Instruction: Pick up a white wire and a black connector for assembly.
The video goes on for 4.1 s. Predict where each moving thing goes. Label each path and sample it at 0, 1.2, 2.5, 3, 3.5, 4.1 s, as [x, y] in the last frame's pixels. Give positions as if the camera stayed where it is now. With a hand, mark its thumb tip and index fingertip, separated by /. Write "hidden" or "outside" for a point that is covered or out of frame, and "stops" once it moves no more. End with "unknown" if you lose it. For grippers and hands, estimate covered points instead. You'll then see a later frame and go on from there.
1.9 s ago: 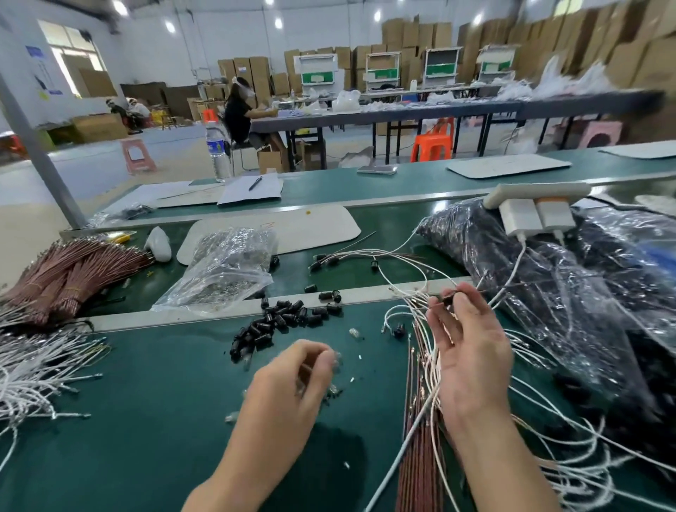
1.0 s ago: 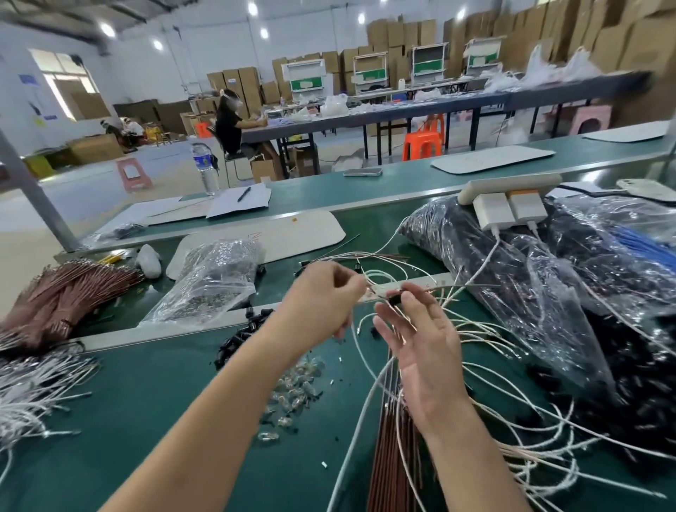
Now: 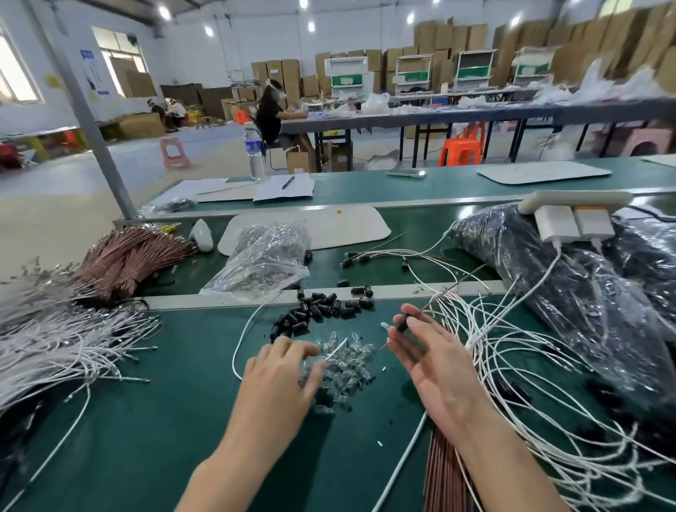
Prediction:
black connector shell: [402, 325] [379, 337] hidden hidden hidden hidden
white wire: [235, 364] [251, 372] [248, 370] [234, 368] [225, 372] [230, 388]
brown wire: [444, 292] [388, 325] [396, 315] [391, 316] [388, 320] [390, 311]
left hand: [322, 355]/[321, 345] [340, 368]/[333, 376] [329, 360]/[324, 367] [325, 368]/[318, 373] [325, 367]/[314, 374] [331, 357]/[329, 369]
right hand: [407, 321]/[398, 309] [380, 328]/[366, 324] [368, 333]/[365, 338] [366, 339]/[362, 345] [366, 343]/[360, 351] [369, 336]/[363, 337]

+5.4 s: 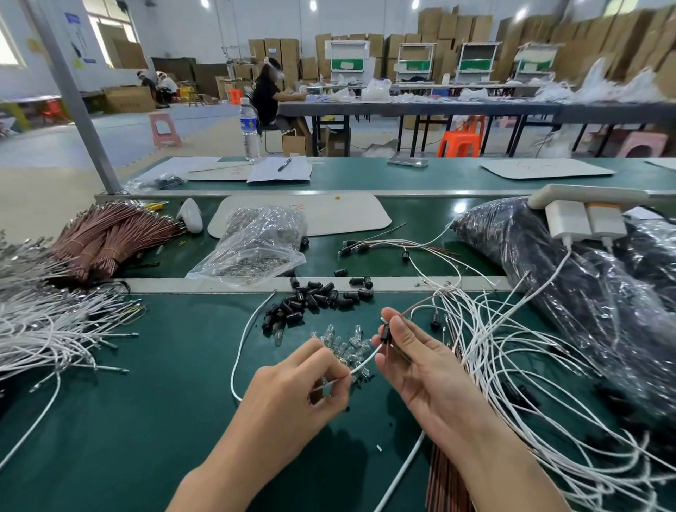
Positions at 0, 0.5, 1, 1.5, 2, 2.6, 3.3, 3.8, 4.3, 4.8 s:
black connector shell: [386, 334] [374, 338] [370, 336] [364, 336] [366, 334] [369, 335] [347, 344] [373, 326] [394, 318] [388, 320]
white wire: [233, 393] [233, 394] [227, 402] [226, 403] [228, 401] [240, 395] [308, 365] [351, 341] [379, 337] [374, 332]
brown wire: [397, 317] [390, 324] [388, 325] [384, 326] [387, 324] [388, 321] [386, 301] [408, 294] [407, 303] [410, 309]
left hand: [349, 381]/[339, 387] [338, 367]/[328, 379] [334, 367]/[318, 376] [334, 363]/[318, 374] [347, 365]/[331, 380] [352, 372]/[342, 361] [337, 357]/[330, 357] [334, 354]/[330, 351] [322, 343]/[317, 353] [316, 349]/[304, 371]
right hand: [388, 326]/[373, 317] [374, 332]/[361, 317] [375, 333]/[366, 311] [369, 337]/[361, 312] [371, 336]/[364, 306] [374, 336]/[364, 309] [356, 347]/[345, 321] [378, 331]/[370, 304] [399, 323]/[390, 300] [387, 325]/[383, 304]

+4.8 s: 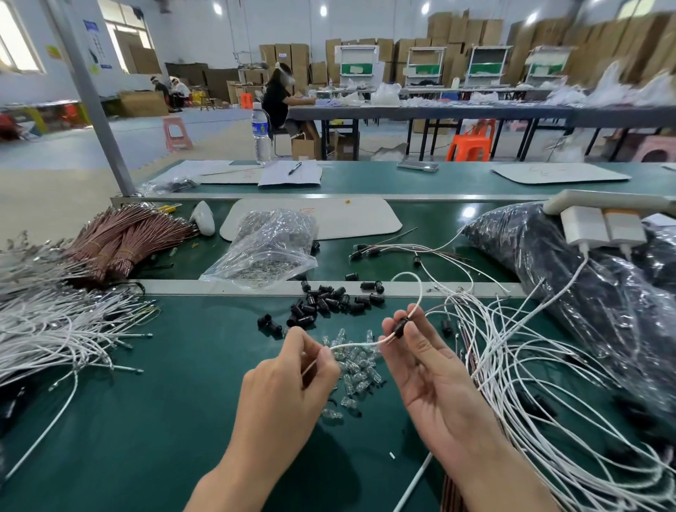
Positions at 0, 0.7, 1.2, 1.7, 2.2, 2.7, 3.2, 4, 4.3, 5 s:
black connector shell: [402, 326] [387, 334] [373, 340] [382, 339] [374, 343] [375, 345] [352, 349] [354, 348] [349, 348] [435, 306]
white wire: [389, 338] [373, 341] [377, 331] [389, 326] [383, 331] [387, 329] [370, 333] [368, 330] [432, 313] [570, 309]
brown wire: [425, 316] [421, 314] [420, 306] [433, 310] [423, 320] [426, 318] [449, 317] hidden hidden hidden
left hand: [330, 354]/[318, 375] [340, 350]/[333, 361] [330, 354]/[323, 363] [345, 361]/[339, 355] [359, 367]/[353, 356] [357, 364]/[347, 355] [347, 359]/[342, 348] [349, 359]/[343, 346] [346, 357]/[342, 348] [353, 361]/[347, 335]
right hand: [402, 331]/[397, 309] [390, 338]/[387, 313] [365, 342]/[373, 316] [375, 340]/[382, 317] [380, 343]/[379, 321] [389, 332]/[377, 324] [407, 327]/[397, 329] [370, 319]/[356, 318] [488, 289]/[478, 283] [446, 306]/[433, 294]

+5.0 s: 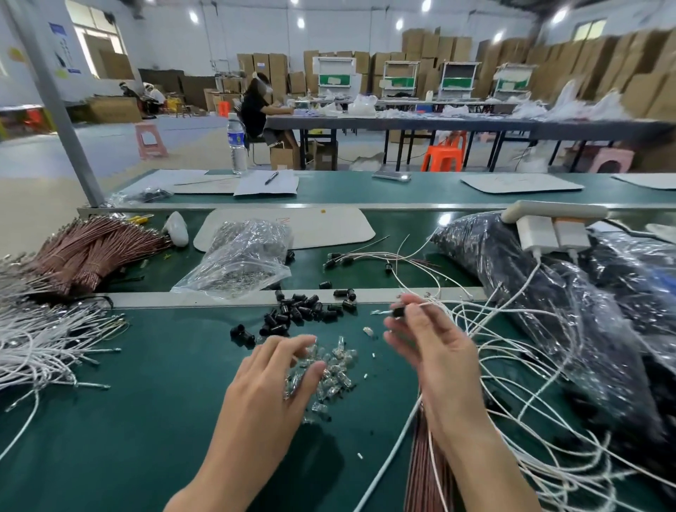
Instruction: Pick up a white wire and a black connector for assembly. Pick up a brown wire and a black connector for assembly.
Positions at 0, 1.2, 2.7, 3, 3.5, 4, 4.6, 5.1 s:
black connector shell: [399, 311] [460, 316] [376, 332] [366, 334] [360, 336] [360, 338] [374, 335] [375, 334]
white wire: [518, 310] [609, 346] [515, 347] [488, 348] [479, 347] [481, 354] [491, 344] [494, 343]
brown wire: hidden hidden [276, 327] [264, 331] [260, 334] [263, 334] [287, 339] [295, 341]
left hand: [322, 367]/[317, 342] [408, 384]/[412, 381] [252, 328]/[258, 320] [247, 330]/[251, 323] [243, 330]/[245, 327] [246, 331]/[250, 326] [272, 332]/[280, 336] [292, 344]/[287, 343]
right hand: [410, 311]/[398, 300] [471, 317]/[462, 306] [384, 338]/[372, 327] [370, 341]/[363, 331] [365, 344]/[359, 326] [368, 343]/[369, 331] [384, 336]/[376, 319] [385, 336]/[373, 322]

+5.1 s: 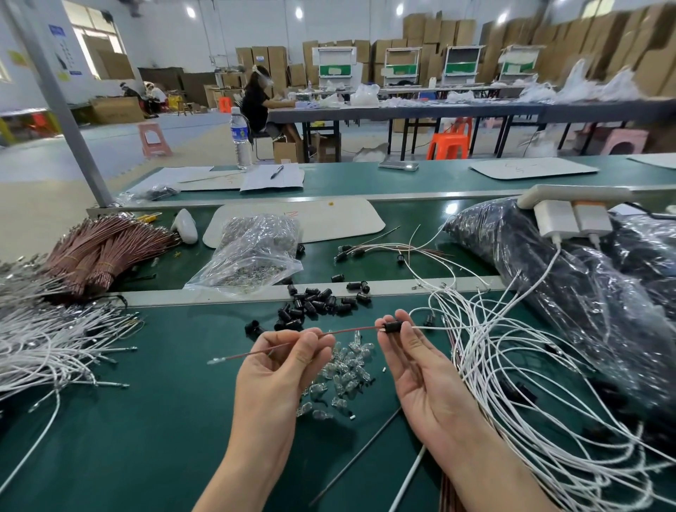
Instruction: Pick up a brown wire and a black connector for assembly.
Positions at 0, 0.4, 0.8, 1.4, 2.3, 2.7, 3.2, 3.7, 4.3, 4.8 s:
black connector shell: [392, 326] [358, 344] [356, 346] [402, 328] [427, 329] [419, 332] [419, 333] [415, 335] [430, 332] [421, 339]
white wire: [518, 333] [487, 324] [489, 322] [498, 312] [503, 325] [495, 327] [493, 326] [492, 329] [503, 332] [497, 337]
brown wire: [312, 336] [337, 350] [345, 348] [351, 346] [430, 329] [434, 330] [434, 330] [435, 332] [452, 333] [446, 339]
clear plastic connector insert: hidden hidden hidden hidden hidden hidden hidden hidden [311, 375] [328, 340]
left hand: [310, 339]/[304, 338] [346, 348]/[337, 355] [347, 354]/[349, 355] [351, 355]/[353, 354] [333, 349]/[339, 351] [340, 349]/[348, 360] [340, 353]/[350, 362] [342, 354]/[350, 356] [321, 367]/[317, 356] [326, 349]/[334, 345]
right hand: [402, 328]/[390, 314] [367, 341]/[355, 330] [366, 343]/[353, 329] [358, 348]/[352, 331] [364, 349]/[358, 328] [352, 354]/[354, 327] [347, 354]/[358, 325] [351, 353]/[341, 352] [367, 337]/[358, 346] [364, 340]/[351, 344]

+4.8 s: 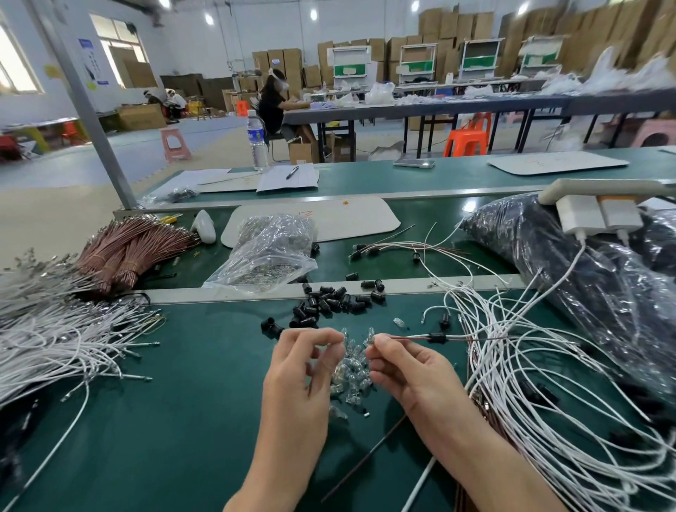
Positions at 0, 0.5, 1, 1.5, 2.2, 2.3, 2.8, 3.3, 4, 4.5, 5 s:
black connector shell: [436, 338] [435, 339] [435, 338] [433, 342] [433, 340] [435, 338] [434, 339] [433, 340] [412, 322] [378, 346] [368, 346]
white wire: [515, 337] [517, 338] [513, 337] [514, 340] [511, 340] [511, 337] [510, 337] [510, 340] [495, 305] [498, 319] [492, 315]
brown wire: [462, 338] [460, 339] [460, 339] [459, 344] [458, 343] [459, 339] [456, 339] [455, 340] [434, 319] [440, 325] [437, 324]
clear plastic connector insert: [342, 338] [357, 343] [360, 343] [360, 340] [361, 343] [361, 345] [362, 347] [363, 349] [346, 344] [365, 349] [355, 350]
left hand: [340, 346]/[348, 343] [349, 350]/[352, 335] [353, 352]/[353, 342] [350, 348]/[352, 335] [353, 354]/[355, 339] [353, 355]/[355, 344] [356, 358]/[357, 342] [361, 365]/[362, 341] [351, 358]/[349, 344] [362, 364]/[362, 350] [357, 361]/[358, 349]
right hand: [378, 338]/[365, 342] [376, 343]/[364, 347] [376, 341]/[364, 344] [376, 340]/[363, 344] [376, 342]/[363, 344] [378, 343]/[364, 342] [377, 347]/[362, 345] [375, 349]/[362, 349] [418, 321]/[392, 320] [379, 331]/[369, 350] [377, 337]/[364, 351]

